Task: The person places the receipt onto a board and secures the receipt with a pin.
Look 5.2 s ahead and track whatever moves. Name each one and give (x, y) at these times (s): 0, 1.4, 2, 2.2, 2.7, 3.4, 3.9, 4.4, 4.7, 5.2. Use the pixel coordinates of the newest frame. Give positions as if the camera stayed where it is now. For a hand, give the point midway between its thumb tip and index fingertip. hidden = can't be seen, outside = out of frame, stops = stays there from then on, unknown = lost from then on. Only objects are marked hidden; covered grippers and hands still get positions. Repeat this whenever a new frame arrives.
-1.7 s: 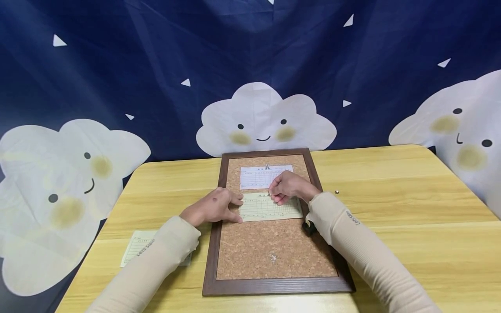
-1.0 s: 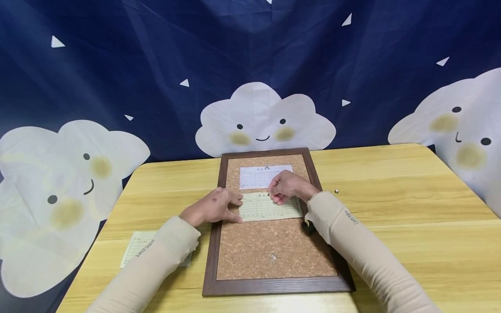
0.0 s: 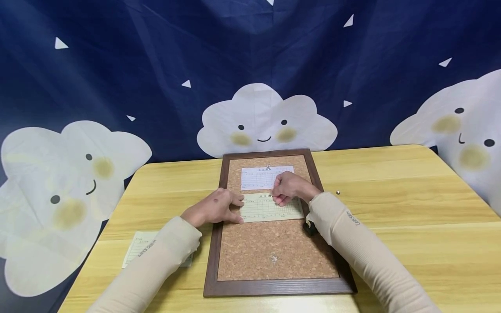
right hand: (272, 194) (274, 196) (280, 192) (285, 194) (292, 201) (306, 209) (315, 214) (322, 219) (325, 220) (331, 225)

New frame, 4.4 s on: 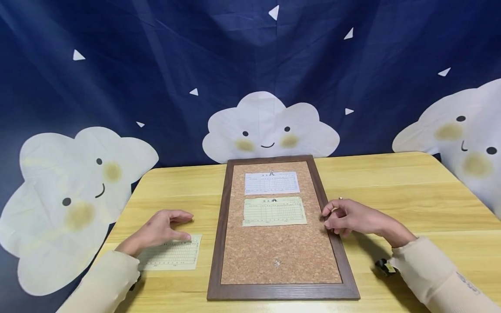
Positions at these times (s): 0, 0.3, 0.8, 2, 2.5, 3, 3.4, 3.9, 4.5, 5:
pale yellow receipt: (167, 252) (167, 252) (167, 252) (167, 250) (171, 241) (181, 230) (203, 234) (221, 236) (235, 235) (251, 237)
left hand: (190, 228) (180, 231) (165, 239) (152, 243) (151, 230) (159, 223) (181, 227) (197, 232) (213, 233) (227, 235)
right hand: (325, 223) (328, 224) (333, 229) (334, 236) stops

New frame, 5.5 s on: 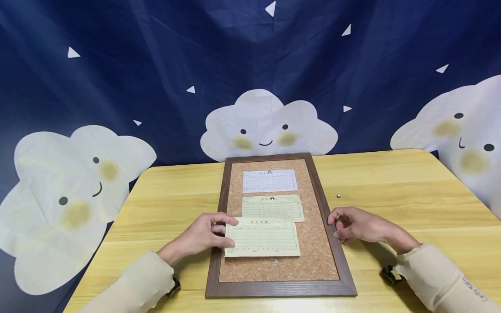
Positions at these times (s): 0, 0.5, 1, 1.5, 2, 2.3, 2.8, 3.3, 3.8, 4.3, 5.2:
pale yellow receipt: (262, 238) (271, 241) (275, 243) stops
left hand: (235, 236) (242, 241) (244, 243) (245, 243) (244, 242) (244, 241) (244, 238) (244, 235) (244, 237) (245, 244) (242, 254)
right hand: (332, 234) (331, 234) (332, 233) (332, 234) (327, 232) (321, 233) (309, 238) (302, 238) stops

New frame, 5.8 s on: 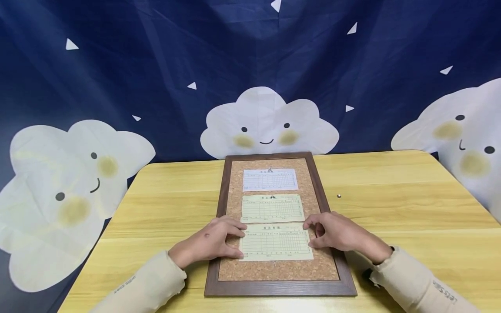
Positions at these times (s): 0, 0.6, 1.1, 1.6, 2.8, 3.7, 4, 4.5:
right hand: (305, 239) (313, 225) (331, 203) (344, 196) (345, 194) (337, 198) (338, 199) (333, 196)

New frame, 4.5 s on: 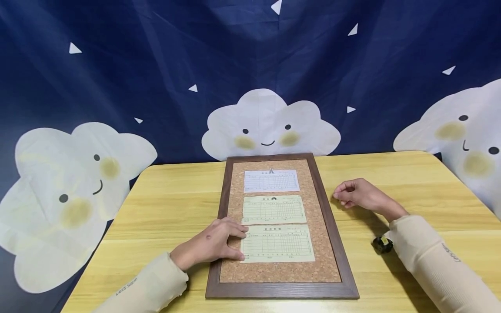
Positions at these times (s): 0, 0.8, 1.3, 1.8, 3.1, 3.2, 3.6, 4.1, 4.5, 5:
small metal pushpin: (334, 197) (329, 194) (321, 197) (318, 200) (304, 206) (303, 206) (296, 207) (292, 209) (290, 208) (282, 209)
right hand: (334, 197) (329, 196) (324, 200) (319, 203) (305, 209) (303, 209) (297, 211) (293, 213) (291, 211) (283, 213)

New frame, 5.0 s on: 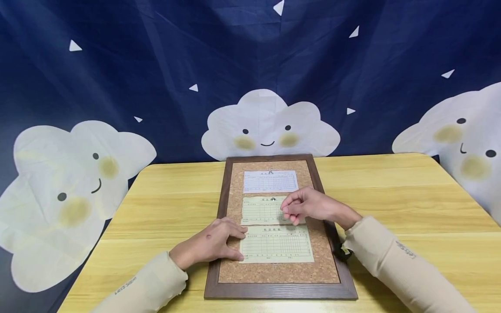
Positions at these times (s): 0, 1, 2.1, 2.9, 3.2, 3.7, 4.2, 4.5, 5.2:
small metal pushpin: (282, 210) (273, 222) (273, 227) stops
right hand: (283, 213) (272, 224) stops

